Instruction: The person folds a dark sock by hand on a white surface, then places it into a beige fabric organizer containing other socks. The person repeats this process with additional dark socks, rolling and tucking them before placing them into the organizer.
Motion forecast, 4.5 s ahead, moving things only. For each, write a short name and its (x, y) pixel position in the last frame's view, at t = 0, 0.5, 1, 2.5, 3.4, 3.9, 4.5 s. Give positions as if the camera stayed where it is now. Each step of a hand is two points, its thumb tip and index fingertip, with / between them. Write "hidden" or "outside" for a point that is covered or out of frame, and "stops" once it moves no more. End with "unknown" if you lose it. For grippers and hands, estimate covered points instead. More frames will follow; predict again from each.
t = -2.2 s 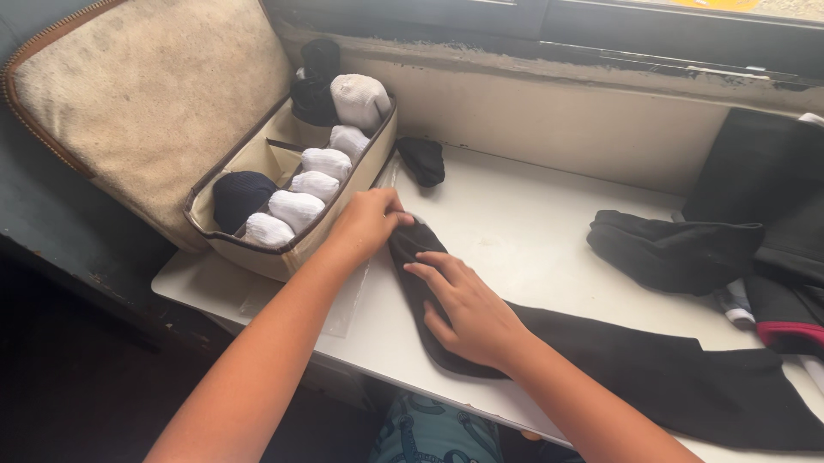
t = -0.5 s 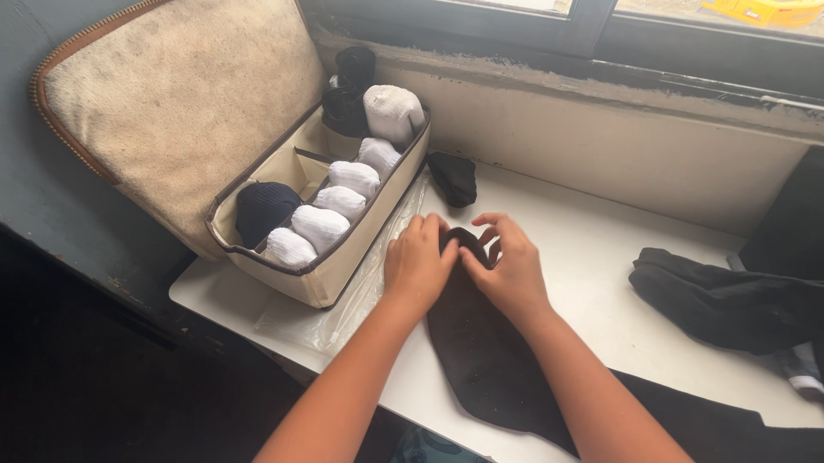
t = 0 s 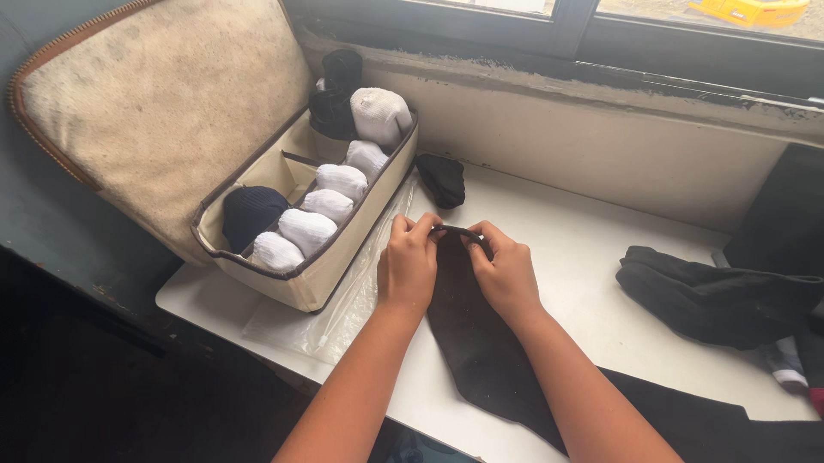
long black sock: (521, 386) (551, 409) (583, 421) (621, 355) (583, 252) (612, 265) (612, 265)
long black sock: (715, 300) (715, 300) (715, 300) (643, 256) (517, 275) (509, 277) (546, 257)
left hand: (438, 231)/(437, 225) (449, 246)/(445, 218) (543, 353)/(523, 288) (648, 306)/(629, 253) (490, 248)/(532, 271) (493, 253)/(480, 211) (624, 352)/(594, 306)
right hand: (469, 241)/(466, 237) (481, 262)/(470, 241) (607, 403)/(604, 351) (699, 229)/(672, 230) (565, 275)/(571, 235) (555, 367)/(539, 331) (621, 276)/(616, 272)

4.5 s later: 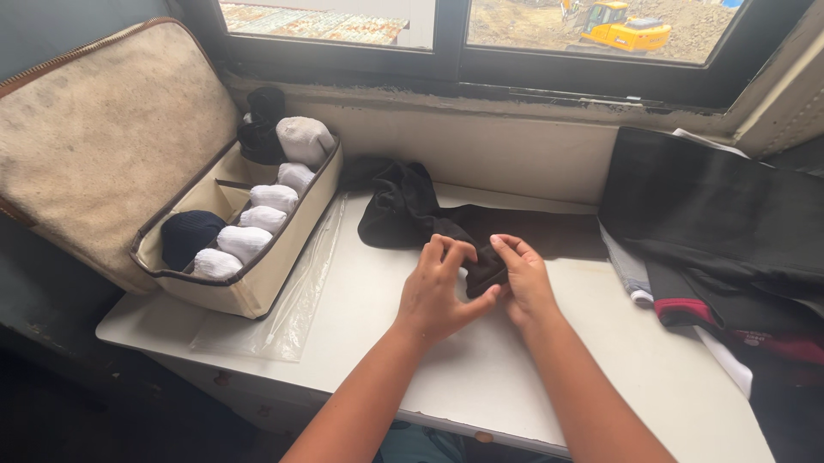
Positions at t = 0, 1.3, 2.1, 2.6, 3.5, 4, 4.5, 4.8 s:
long black sock: (444, 235) (446, 242) (458, 248) (446, 250) (449, 246) (429, 253) (462, 251) (450, 257)
left hand: (494, 288)/(470, 258) (443, 241)/(446, 246) (473, 271)/(480, 270) (442, 248)/(446, 252) (459, 263)/(433, 240) (428, 253)/(395, 237) (466, 268)/(440, 237) (442, 259)/(424, 242)
right hand: (497, 238)/(495, 237) (480, 249)/(467, 246) (479, 253)/(481, 239) (470, 256)/(454, 229) (469, 255)/(466, 237) (437, 289)/(435, 250) (485, 262)/(473, 238) (467, 272)/(451, 247)

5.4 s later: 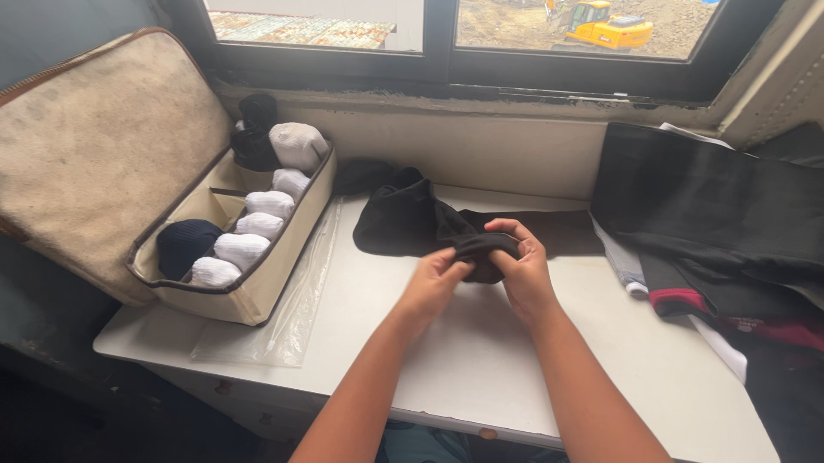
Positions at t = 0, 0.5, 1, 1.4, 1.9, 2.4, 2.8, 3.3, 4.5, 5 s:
long black sock: (479, 221) (479, 221) (479, 221) (479, 221) (479, 221) (479, 221) (479, 221) (479, 221) (452, 253) (418, 219)
long black sock: (470, 246) (462, 253) (464, 257) (480, 268) (458, 261) (476, 255) (482, 265) (474, 270) (316, 258) (343, 253)
left hand: (473, 265)/(483, 262) (461, 262)/(459, 258) (456, 250)/(459, 243) (492, 287)/(492, 277) (447, 254)/(442, 244) (469, 268)/(477, 259) (490, 280)/(494, 279) (468, 253)/(468, 256) (289, 253)/(304, 244) (328, 251)/(334, 235)
right hand: (488, 253)/(489, 226) (477, 257)/(471, 223) (479, 276)/(468, 222) (493, 255)/(484, 238) (468, 272)/(461, 225) (490, 264)/(482, 229) (488, 257)/(484, 249) (489, 284)/(469, 224) (549, 223)/(562, 225) (372, 232)/(366, 228)

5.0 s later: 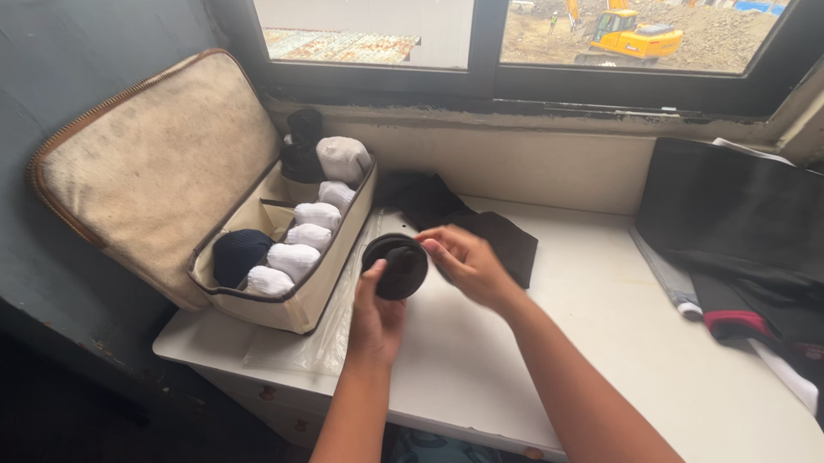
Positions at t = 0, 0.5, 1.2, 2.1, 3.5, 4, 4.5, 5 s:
long black sock: (394, 266) (621, 253) (571, 268) (582, 276) (566, 279) (572, 277) (568, 276) (579, 281)
left hand: (381, 264)/(384, 248) (576, 271)/(575, 236) (576, 276)/(554, 251) (559, 277)/(566, 263) (562, 262)/(551, 252) (563, 255)/(547, 242) (559, 284)/(563, 273) (572, 304)/(580, 296)
right hand: (424, 246)/(416, 241) (629, 277)/(622, 244) (579, 274)/(572, 256) (610, 278)/(581, 235) (583, 296)/(569, 247) (605, 298)/(565, 238) (575, 280)/(568, 249) (588, 275)/(586, 257)

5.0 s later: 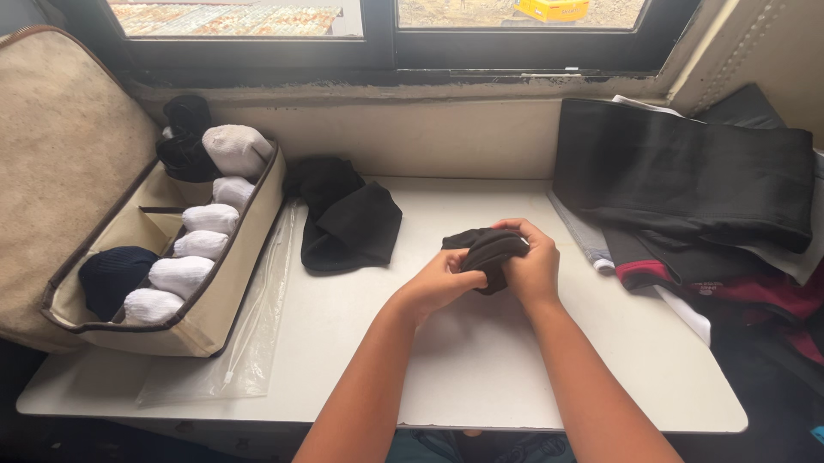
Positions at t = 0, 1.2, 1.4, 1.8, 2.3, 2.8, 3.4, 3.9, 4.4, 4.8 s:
long black sock: (491, 255) (483, 250) (485, 249) (476, 254) (475, 262) (490, 233) (493, 240) (483, 256) (476, 247) (431, 231)
left hand: (484, 280)/(493, 269) (467, 246)/(476, 237) (472, 249)/(483, 241) (476, 225)/(466, 234) (472, 221)/(459, 240) (457, 226)/(457, 226) (471, 247)/(464, 216) (453, 220)/(455, 223) (440, 225)/(451, 212) (297, 216)/(318, 214)
right hand: (499, 247)/(495, 229) (494, 261)/(484, 244) (495, 245)/(487, 231) (479, 253)/(466, 237) (484, 275)/(462, 256) (491, 242)/(479, 222) (503, 232)/(486, 224) (490, 253)/(469, 239) (481, 268)/(466, 253) (527, 222)/(516, 219)

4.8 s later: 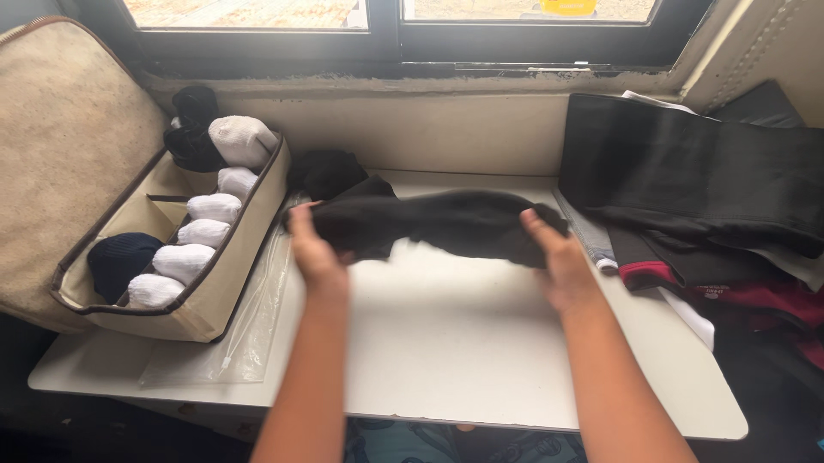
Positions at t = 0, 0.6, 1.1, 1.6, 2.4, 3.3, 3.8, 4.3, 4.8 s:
long black sock: (431, 224) (428, 276) (428, 296) (433, 295) (453, 282) (483, 291) (482, 349) (463, 322) (464, 329)
left hand: (299, 207)/(320, 205) (434, 279)/(436, 244) (399, 298)/(403, 261) (397, 299)/(403, 265) (329, 290)/(335, 267) (345, 313)/(341, 311) (353, 322)/(335, 336) (408, 349)/(389, 282) (451, 328)/(469, 284)
right hand: (528, 216)/(518, 213) (521, 228)/(505, 238) (669, 221)/(691, 244) (579, 290)/(578, 279) (629, 241)/(637, 202) (656, 234)/(647, 226) (656, 244)/(636, 245) (632, 294)/(634, 234) (485, 318)/(475, 284)

